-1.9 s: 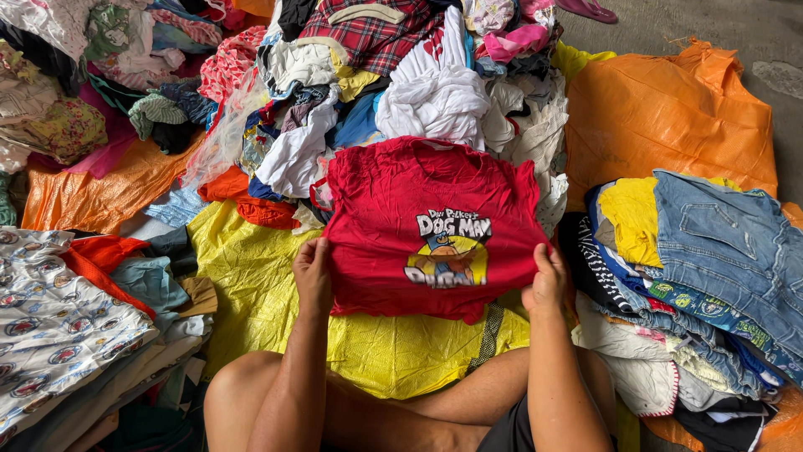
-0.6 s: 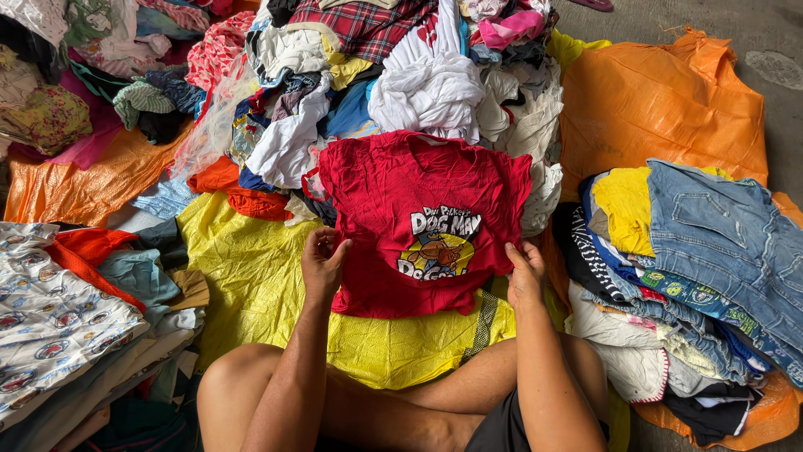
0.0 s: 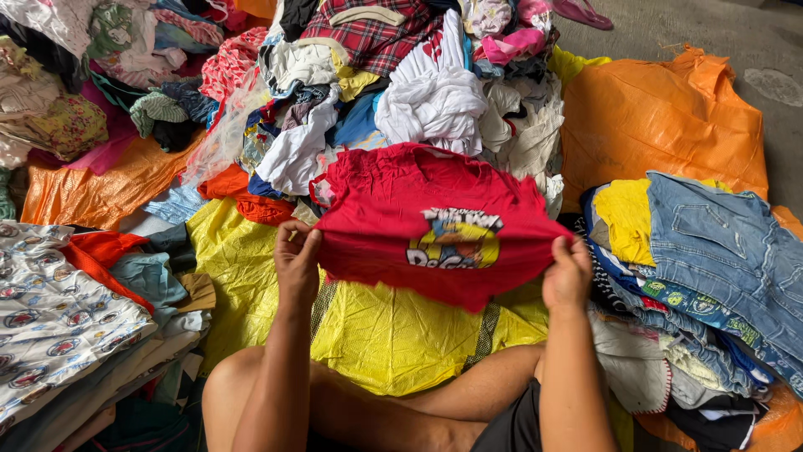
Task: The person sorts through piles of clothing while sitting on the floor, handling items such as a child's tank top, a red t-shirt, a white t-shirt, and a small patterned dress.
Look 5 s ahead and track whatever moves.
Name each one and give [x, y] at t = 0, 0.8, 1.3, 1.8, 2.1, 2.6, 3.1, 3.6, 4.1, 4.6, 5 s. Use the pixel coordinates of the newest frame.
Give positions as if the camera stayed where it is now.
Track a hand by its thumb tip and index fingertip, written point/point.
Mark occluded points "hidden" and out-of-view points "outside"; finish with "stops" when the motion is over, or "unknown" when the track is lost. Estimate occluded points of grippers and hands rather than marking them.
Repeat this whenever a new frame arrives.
red Dog Man t-shirt: [439, 226] [411, 288] [429, 264] [338, 250] outside outside outside [16, 304] stops
plain white t-shirt: [430, 108] [430, 108] [430, 108] [430, 108] [430, 108] [430, 108] [430, 108] [430, 108] [430, 108] [431, 117] [435, 175]
left hand: [315, 232]/[307, 229] [287, 283]/[282, 266] [253, 298]/[253, 280] [120, 336]/[125, 310] outside outside [18, 358]/outside [390, 289]/[383, 259] [399, 339]/[399, 325] [397, 324]/[398, 305] [387, 257]/[408, 262]
right hand: [556, 233]/[559, 232] [505, 246]/[515, 210] [520, 245]/[518, 230] [401, 190]/[398, 182] [144, 166]/[109, 151] [223, 304]/[213, 293] [377, 314]/[375, 309] [399, 337]/[395, 321] [398, 152]/[397, 138] [414, 182]/[421, 173] [435, 278]/[436, 261]

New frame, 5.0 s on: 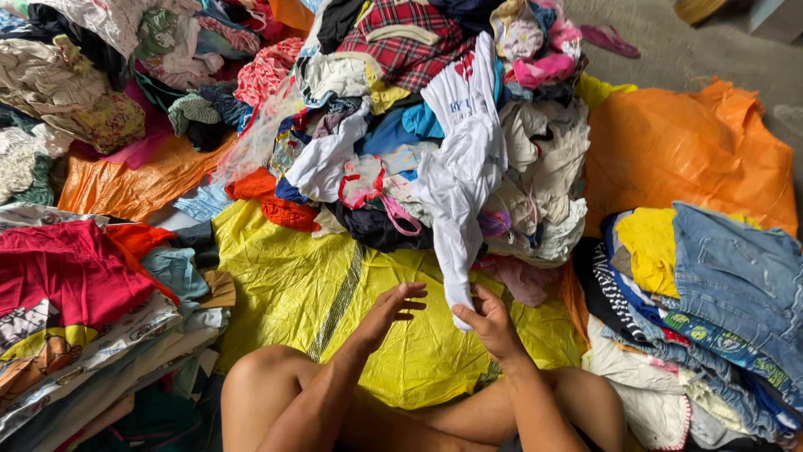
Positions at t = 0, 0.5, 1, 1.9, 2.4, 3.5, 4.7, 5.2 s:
plain white t-shirt: [458, 201] [432, 285] [420, 303] [457, 243] [450, 203] [429, 197] [431, 239] [431, 238]
left hand: [406, 280]/[425, 285] [424, 310]/[421, 303] [420, 321]/[424, 309] [304, 182]/[321, 167] [347, 163]/[313, 140] [385, 245]/[372, 238] [358, 313]/[350, 324] [362, 318]/[365, 311]
right hand: [452, 305]/[453, 288] [412, 380]/[405, 365] [434, 325]/[441, 307] [644, 195]/[613, 145] [597, 154]/[607, 148] [491, 267]/[495, 269] [522, 281]/[522, 285] [516, 290]/[512, 291]

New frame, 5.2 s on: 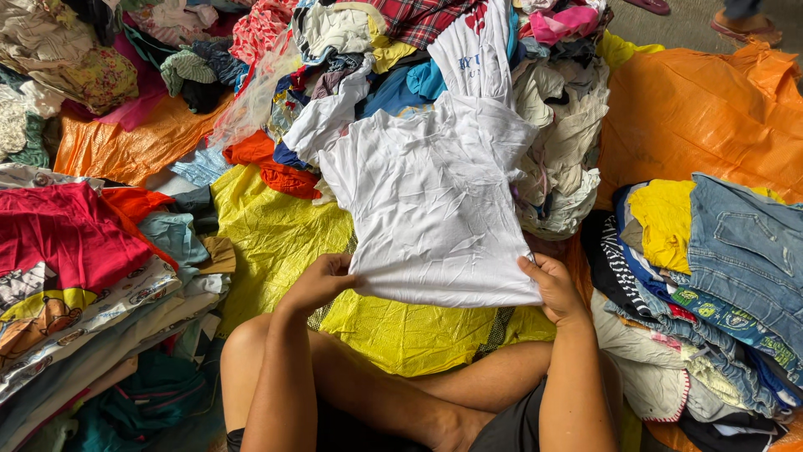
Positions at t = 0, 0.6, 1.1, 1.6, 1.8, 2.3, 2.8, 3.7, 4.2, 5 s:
plain white t-shirt: [433, 203] [433, 190] [459, 244] [432, 266] [428, 280] [444, 273] [431, 261] outside outside outside
left hand: [361, 280]/[365, 274] [368, 256]/[372, 255] [329, 237]/[350, 211] [378, 279]/[365, 218] [369, 275]/[366, 223] [350, 264]/[345, 257] [294, 267]/[304, 261] outside outside [156, 253]/[72, 230]
right hand: [516, 257]/[513, 258] [540, 253]/[539, 231] [570, 223]/[574, 187] [492, 290]/[516, 220] [501, 271]/[500, 252] [548, 261]/[547, 251] [569, 232]/[565, 232] [39, 319]/[29, 301] [167, 319]/[163, 313] [273, 200]/[270, 193]

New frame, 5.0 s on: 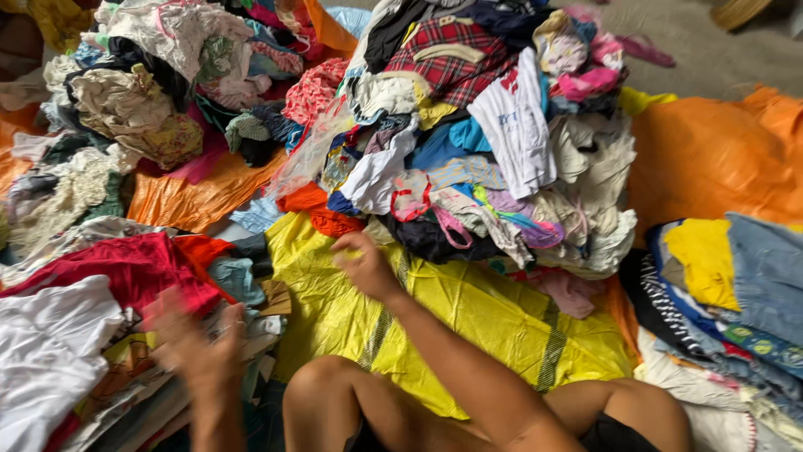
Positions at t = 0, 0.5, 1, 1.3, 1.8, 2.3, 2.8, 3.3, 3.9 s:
small white dress with pink pattern: [479, 220] [479, 220] [479, 220] [466, 212] [454, 242] [456, 280] [430, 312] [410, 305] [389, 308]
left hand: [237, 310]/[166, 290] [457, 377]/[451, 352] [455, 345]/[455, 328] [454, 337]/[452, 322] [429, 278]/[437, 283] [415, 282]/[416, 280] [409, 282]/[409, 277] [369, 289]/[375, 285] [360, 269]/[343, 249]
right hand: [337, 255]/[334, 249] [500, 207]/[500, 202] [479, 185]/[483, 178] [462, 215]/[478, 210] [441, 286]/[446, 291] [434, 349]/[439, 347] [433, 441]/[432, 437] [456, 355]/[461, 353] [462, 329]/[455, 306]

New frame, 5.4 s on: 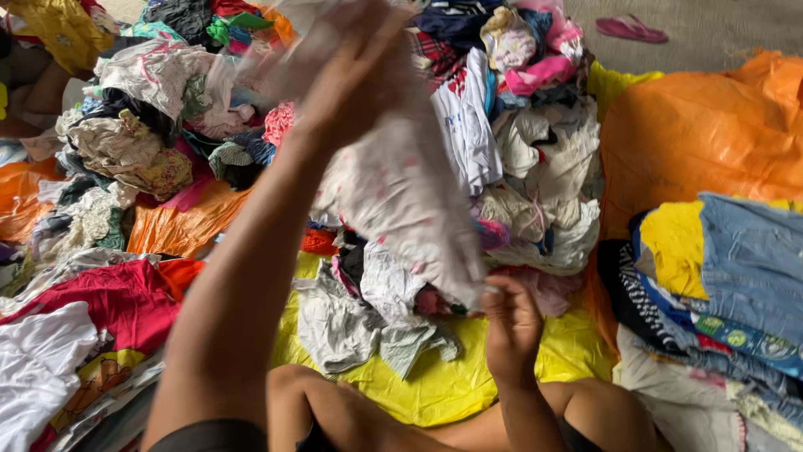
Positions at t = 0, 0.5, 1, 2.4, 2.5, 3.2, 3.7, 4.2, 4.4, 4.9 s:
small white dress with pink pattern: [395, 176] [483, 179] [481, 214] [432, 217] stops
left hand: [392, 78]/[404, 14] [394, 178]/[371, 172] [448, 226]/[449, 237] [340, 289]/[337, 296] [334, 289]/[332, 295] [325, 303]/[323, 302] [441, 298]/[446, 304] [451, 318]/[453, 301] [452, 319]/[452, 300] [457, 324]/[450, 304]
right hand: [490, 294]/[489, 283] [498, 282]/[506, 277] [484, 361]/[488, 336] [553, 273]/[557, 276] [548, 279]/[553, 281] [547, 293]/[551, 291] [523, 330]/[520, 304] [454, 301]/[459, 290] [448, 300]/[454, 291] [453, 295]/[452, 295]

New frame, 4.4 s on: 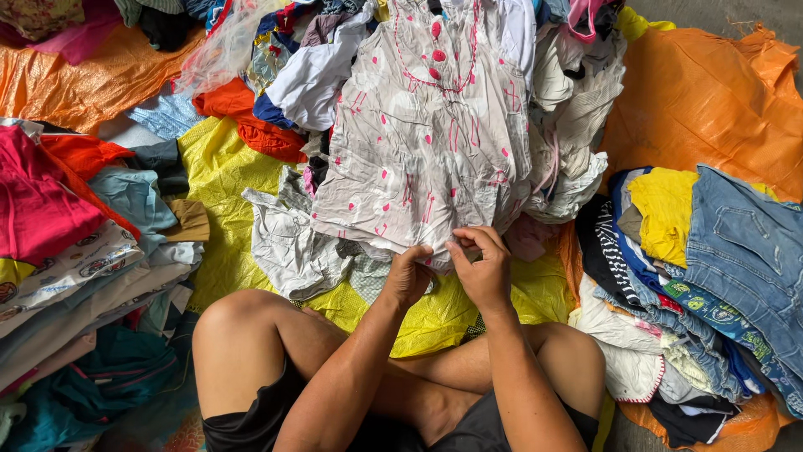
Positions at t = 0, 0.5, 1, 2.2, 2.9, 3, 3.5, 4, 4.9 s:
small white dress with pink pattern: [427, 141] [424, 143] [425, 142] [422, 144] [435, 169] [439, 168] [420, 188] [450, 318] [475, 271]
left hand: [433, 256]/[432, 235] [430, 258]/[425, 237] [430, 256]/[425, 234] [428, 246]/[423, 224] [455, 272]/[448, 268] [462, 271]/[442, 278] [431, 268]/[443, 232] [492, 337]/[468, 244] [376, 130]/[381, 175]
right hand: [447, 241]/[455, 233] [453, 237]/[452, 237] [526, 236]/[517, 241] [575, 245]/[561, 257] [496, 238]/[503, 231] [490, 239]/[507, 226] [450, 287]/[451, 302] [471, 258]/[467, 266] [667, 192]/[645, 230]

